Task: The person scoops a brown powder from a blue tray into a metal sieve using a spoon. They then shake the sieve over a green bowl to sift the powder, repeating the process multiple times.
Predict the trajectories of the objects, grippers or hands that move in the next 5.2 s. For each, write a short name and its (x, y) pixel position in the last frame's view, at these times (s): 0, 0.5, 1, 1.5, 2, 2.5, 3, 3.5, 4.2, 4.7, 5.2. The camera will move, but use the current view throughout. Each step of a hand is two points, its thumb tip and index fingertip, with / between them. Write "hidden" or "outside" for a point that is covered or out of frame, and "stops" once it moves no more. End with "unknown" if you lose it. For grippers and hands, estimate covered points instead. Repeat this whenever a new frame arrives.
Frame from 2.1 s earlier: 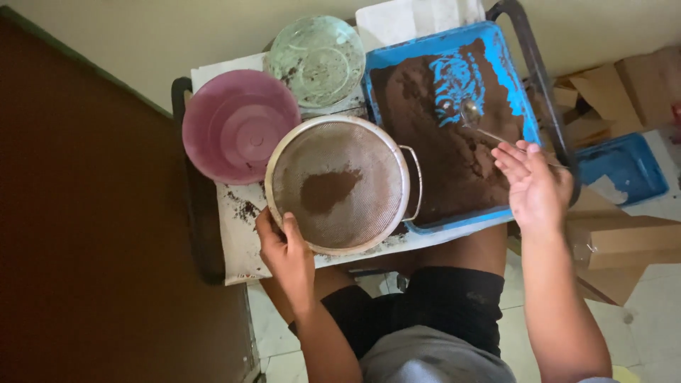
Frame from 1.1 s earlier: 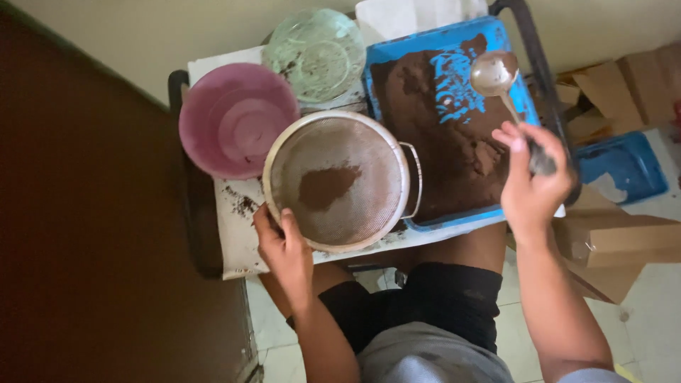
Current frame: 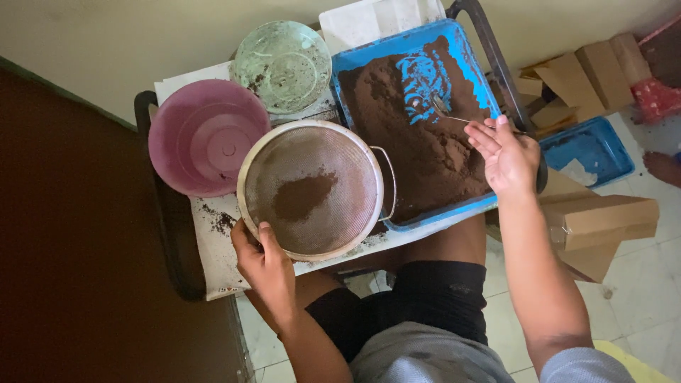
metal spoon: (458, 119) (471, 106) (383, 149) (454, 120) (469, 105) (470, 111) (470, 108) (454, 103) (451, 126) (469, 121) (481, 114)
right hand: (503, 116)/(486, 122) (508, 111)/(496, 113) (397, 196)/(399, 182) (495, 123)/(479, 124) (507, 106)/(492, 112) (507, 109)/(494, 115) (499, 108)/(492, 110) (472, 132)/(469, 126) (494, 126)/(479, 132) (513, 124)/(498, 128) (496, 127)/(491, 123)

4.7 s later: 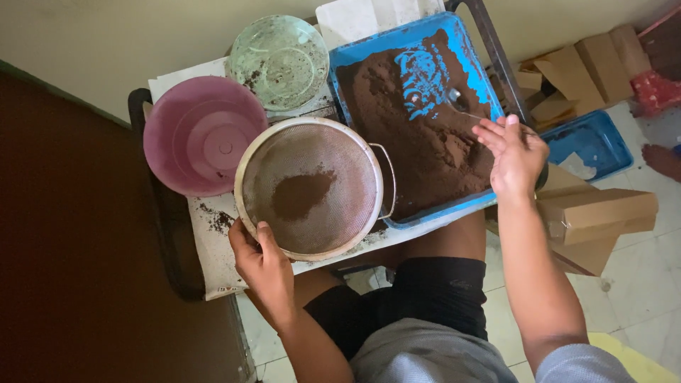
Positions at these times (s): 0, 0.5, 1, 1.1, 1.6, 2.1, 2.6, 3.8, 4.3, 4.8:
metal spoon: (468, 115) (479, 107) (394, 145) (411, 125) (420, 117) (415, 117) (436, 113) (416, 120) (435, 115) (442, 109)
right hand: (512, 117)/(497, 121) (495, 121)/(491, 116) (416, 181)/(406, 179) (427, 164)/(419, 157) (435, 133)/(430, 129) (441, 163)/(432, 151) (459, 139)/(450, 132) (446, 172)/(438, 158) (449, 136)/(442, 130) (468, 140)/(455, 133)

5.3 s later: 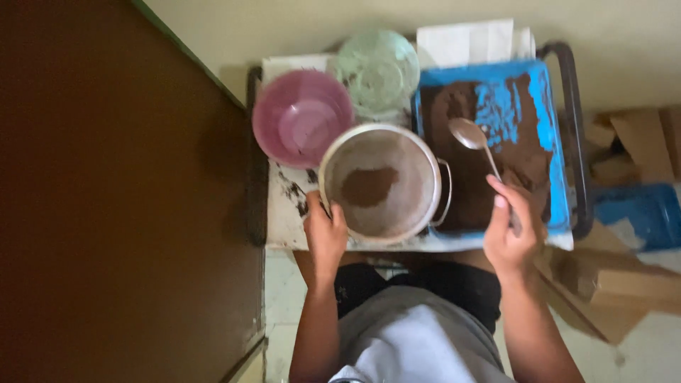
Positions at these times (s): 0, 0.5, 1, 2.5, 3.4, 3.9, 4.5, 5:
metal spoon: (488, 155) (519, 146) (524, 142) (512, 124) (469, 139) (506, 130) (487, 126) (458, 140)
left hand: (328, 204)/(323, 192) (328, 200)/(323, 196) (328, 199)/(322, 186) stops
right hand: (500, 190)/(492, 181) (531, 172)/(523, 161) (533, 161)/(530, 155) (522, 150)/(523, 130) (498, 183)/(489, 163) (517, 157)/(516, 140) (502, 149)/(498, 134) (493, 177)/(479, 158)

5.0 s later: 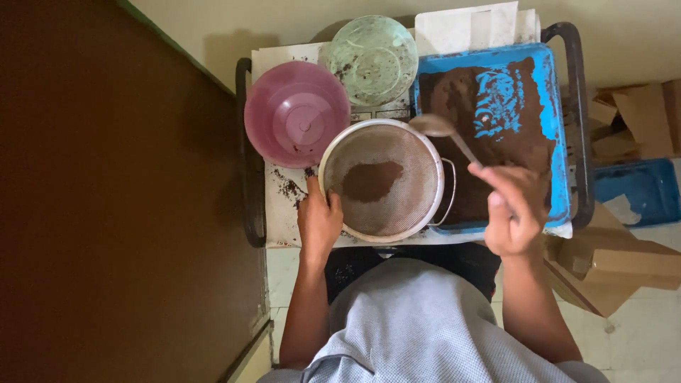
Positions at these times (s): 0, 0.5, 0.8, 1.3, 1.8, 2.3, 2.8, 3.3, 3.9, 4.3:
metal spoon: (463, 146) (521, 117) (506, 114) (498, 118) (473, 133) (512, 112) (497, 112) (491, 114) (503, 107) (503, 112)
right hand: (499, 186)/(485, 166) (535, 150)/(532, 130) (516, 139)/(516, 121) (518, 142)/(513, 127) (510, 183)/(500, 162) (522, 139)/(522, 119) (511, 141)/(506, 124) (526, 166)/(518, 143) (516, 131)/(509, 115) (528, 139)/(521, 123)

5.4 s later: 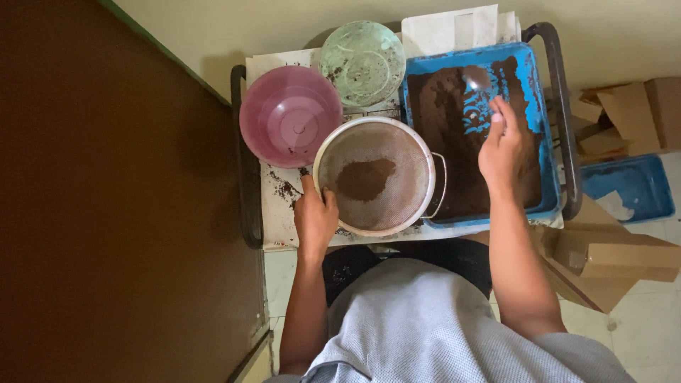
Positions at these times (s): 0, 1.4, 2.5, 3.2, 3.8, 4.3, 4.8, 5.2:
metal spoon: (488, 95) (482, 116) (504, 97) (493, 114) (494, 106) (479, 130) (470, 122) (505, 108)
right hand: (498, 118)/(495, 98) (495, 144)/(490, 126) (526, 141)/(521, 122) (520, 144)/(513, 130) (521, 152)/(515, 133) (498, 151)/(489, 135) (514, 166)/(503, 148) (525, 145)/(520, 127)

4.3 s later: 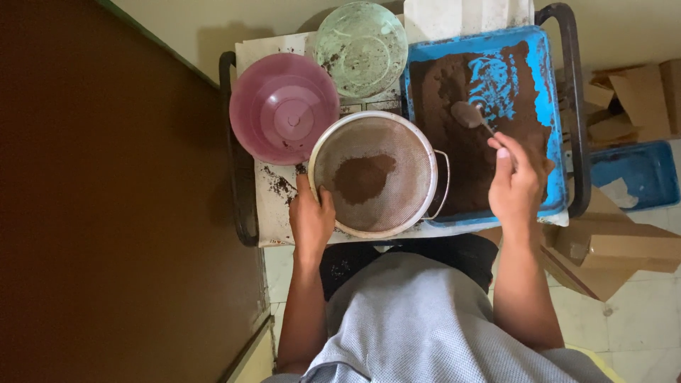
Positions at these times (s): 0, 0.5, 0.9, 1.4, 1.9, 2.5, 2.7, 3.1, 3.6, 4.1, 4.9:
metal spoon: (485, 127) (476, 122) (514, 104) (490, 125) (461, 132) (507, 108) (496, 112) (492, 110) (486, 105) (495, 106) (464, 129)
right hand: (505, 149)/(496, 132) (522, 172)/(511, 151) (535, 145)/(531, 125) (506, 144)/(498, 131) (511, 168)/(499, 147) (523, 143)/(518, 123) (505, 140)/(502, 120) (512, 141)/(504, 123) (521, 162)/(514, 138) (509, 135)/(504, 117) (506, 174)/(495, 152)

